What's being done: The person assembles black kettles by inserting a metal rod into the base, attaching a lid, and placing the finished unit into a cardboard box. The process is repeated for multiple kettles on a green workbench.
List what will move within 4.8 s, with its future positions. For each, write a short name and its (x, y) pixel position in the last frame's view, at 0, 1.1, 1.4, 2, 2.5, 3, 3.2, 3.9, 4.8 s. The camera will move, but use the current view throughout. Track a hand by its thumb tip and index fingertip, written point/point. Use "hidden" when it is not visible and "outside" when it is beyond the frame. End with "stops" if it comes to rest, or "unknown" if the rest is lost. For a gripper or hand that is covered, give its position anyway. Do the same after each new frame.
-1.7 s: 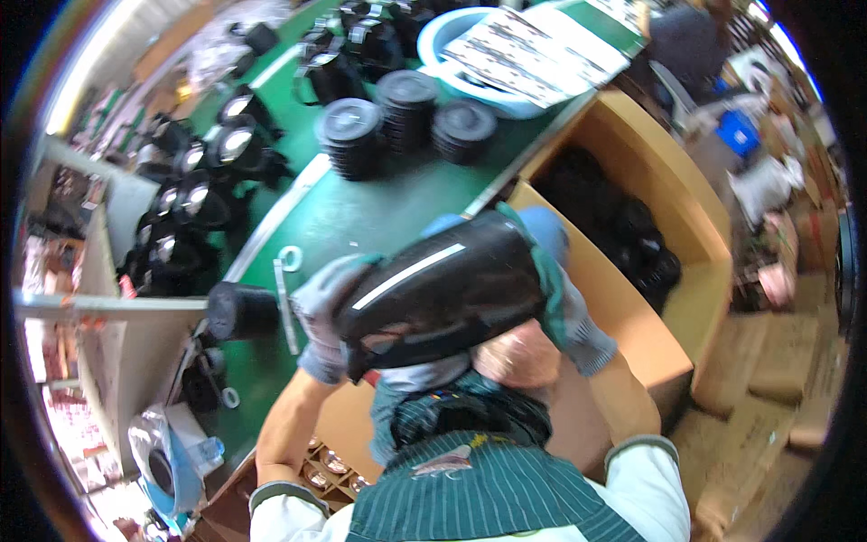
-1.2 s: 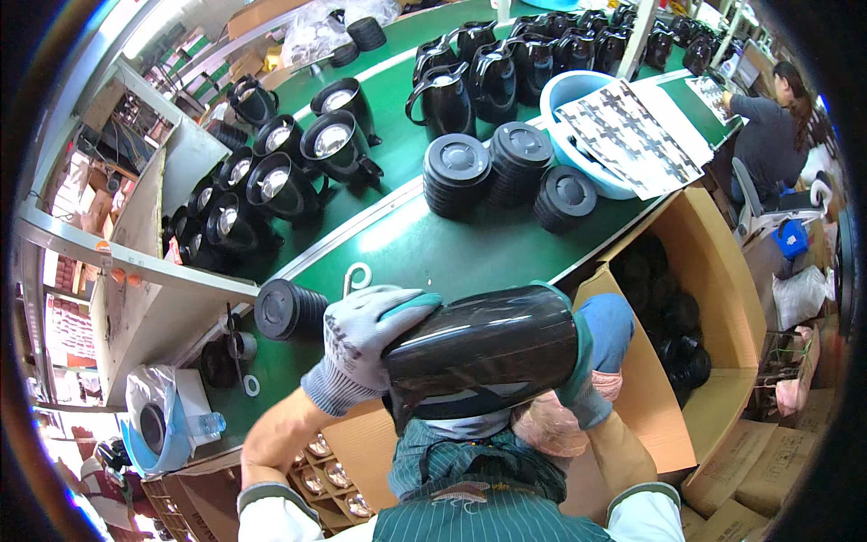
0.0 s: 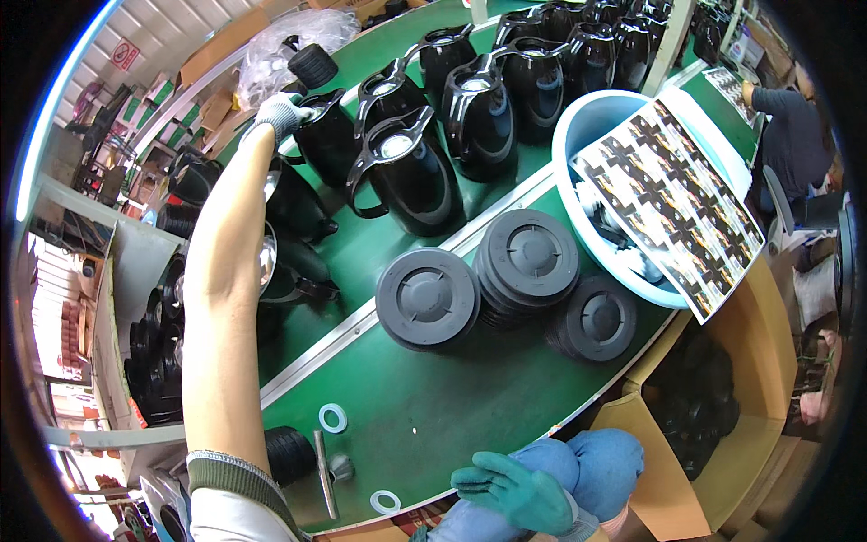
black kettle body: (287, 271) (422, 441) (424, 457) (392, 459) (395, 448) (417, 511) (416, 515) (442, 524) outside
round black base lid: (427, 295) (427, 295) (427, 295) (427, 295) (394, 522) outside outside (529, 525) outside
silver glass liner: (264, 257) (419, 422) (449, 434) (396, 447) hidden hidden hidden hidden hidden
left hand: (313, 109)/(303, 97) outside/(306, 525) (334, 499)/(362, 473) (333, 475)/(379, 451) (338, 465)/(382, 449) (358, 521)/(376, 493) outside outside outside/(344, 525)
right hand: (531, 465)/(478, 461) outside outside (405, 427)/(389, 347) outside/(364, 476) outside outside/(516, 513) (513, 529)/(509, 484) outside/(486, 524)

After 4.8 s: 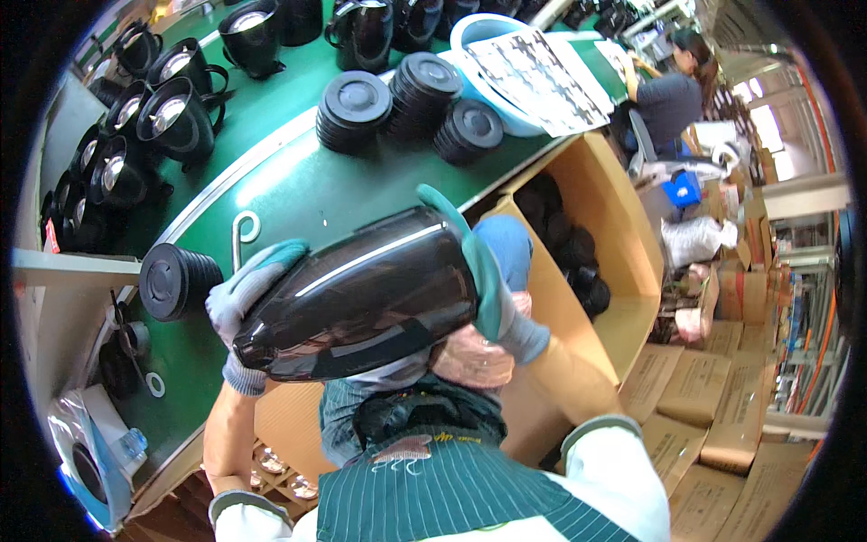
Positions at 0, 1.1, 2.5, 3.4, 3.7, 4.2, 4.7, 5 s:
black kettle body: (359, 298) (465, 353) (443, 390) stops
round black base lid: (461, 264) (480, 319) (450, 355) stops
metal T-handle wrench: (237, 255) (228, 269) (449, 314) (464, 343) (459, 340) (468, 334) (471, 314) (431, 338)
left hand: (306, 303)/(287, 254) (262, 292)/(229, 269) (537, 360)/(520, 270) (430, 277)/(439, 237) (467, 267)/(487, 249) (500, 276)/(517, 272) (478, 324)/(434, 293) (466, 325)/(425, 315)
right hand: (462, 246)/(431, 196) (505, 360)/(486, 283) (435, 214)/(416, 210) (558, 356)/(529, 359) (507, 434)/(509, 410) (460, 448)/(451, 429) (463, 451)/(448, 413) (491, 388)/(498, 345)

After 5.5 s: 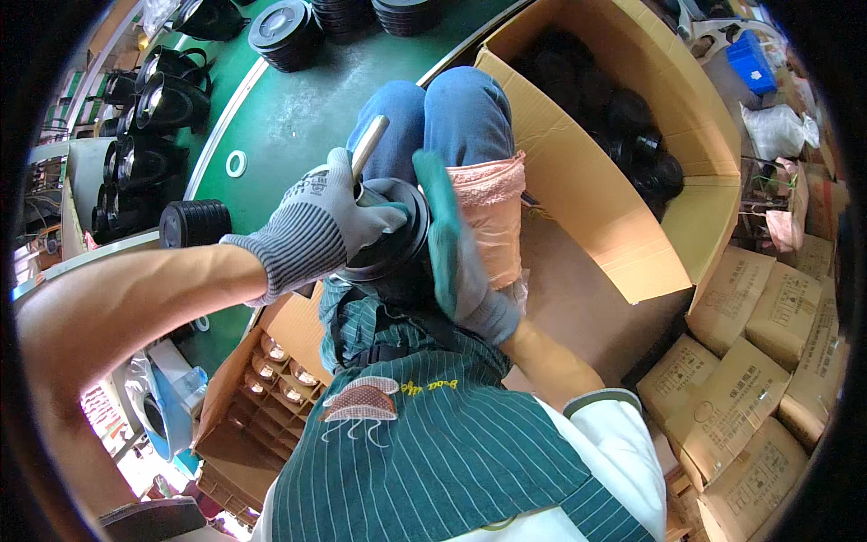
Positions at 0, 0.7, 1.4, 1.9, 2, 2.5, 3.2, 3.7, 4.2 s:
black kettle body: (396, 271) (386, 274) (386, 274) (386, 274) (386, 274) (382, 263) (399, 261) (410, 233) (374, 264)
round black base lid: (386, 228) (386, 228) (386, 228) (386, 228) (386, 228) (392, 214) (418, 210) (352, 85) (352, 85)
metal T-handle wrench: (349, 183) (400, 191) (381, 197) (316, 147) (250, 139) (257, 177) stops
silver glass liner: hidden hidden hidden hidden hidden hidden (387, 253) (395, 227) (347, 238)
left hand: (396, 217)/(343, 187) (397, 254)/(403, 176) (385, 93)/(442, 79) (252, 111)/(287, 92) (239, 140)/(243, 120) (223, 189)/(238, 169) (374, 188)/(386, 159) (293, 148)/(319, 137) (311, 366)/(245, 284)
right hand: (434, 225)/(428, 167) (448, 143)/(433, 148) (375, 338)/(404, 309) (464, 220)/(447, 150) (501, 207)/(482, 155) (528, 168)/(467, 149) (450, 194)/(453, 135) (392, 294)/(383, 235) (397, 245)/(410, 174)

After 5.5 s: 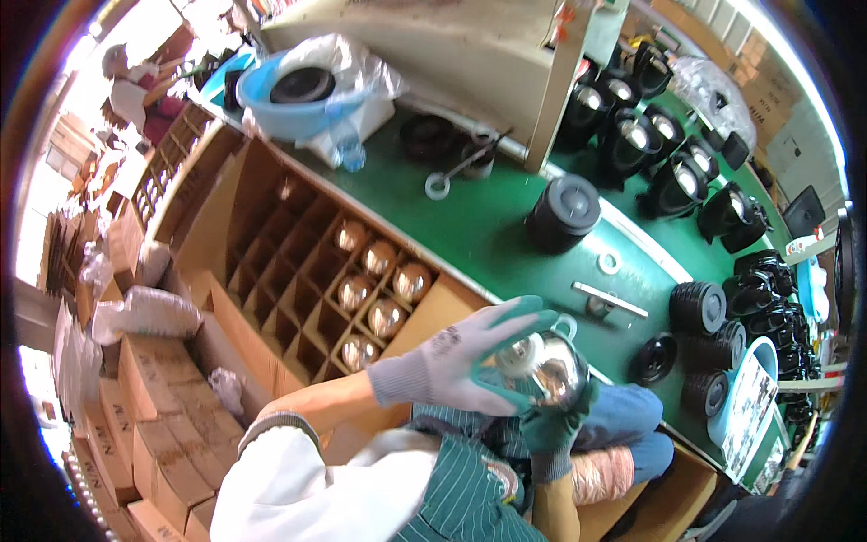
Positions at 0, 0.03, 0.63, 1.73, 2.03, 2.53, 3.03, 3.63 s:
silver glass liner: (545, 369) (540, 368) (422, 331) hidden hidden hidden hidden hidden
white rubber ring: (518, 355) (505, 369) hidden hidden hidden (610, 260) stops
black kettle body: (725, 213) (725, 213) (725, 213) (725, 213) (725, 213) (729, 216) (753, 297) (634, 365)
left hand: (501, 391)/(527, 303) (511, 394)/(530, 309) (323, 307)/(340, 302) (577, 285)/(593, 265) (621, 274)/(630, 250) (723, 219)/(731, 205) (735, 276)/(757, 274) (592, 329)/(606, 303)
right hand: (590, 395)/(567, 368) (582, 395)/(561, 370) (421, 351)/(459, 303) (602, 379)/(620, 358) (650, 384)/(666, 371) (655, 404)/(677, 385) (721, 363)/(766, 340) (639, 427)/(654, 418)

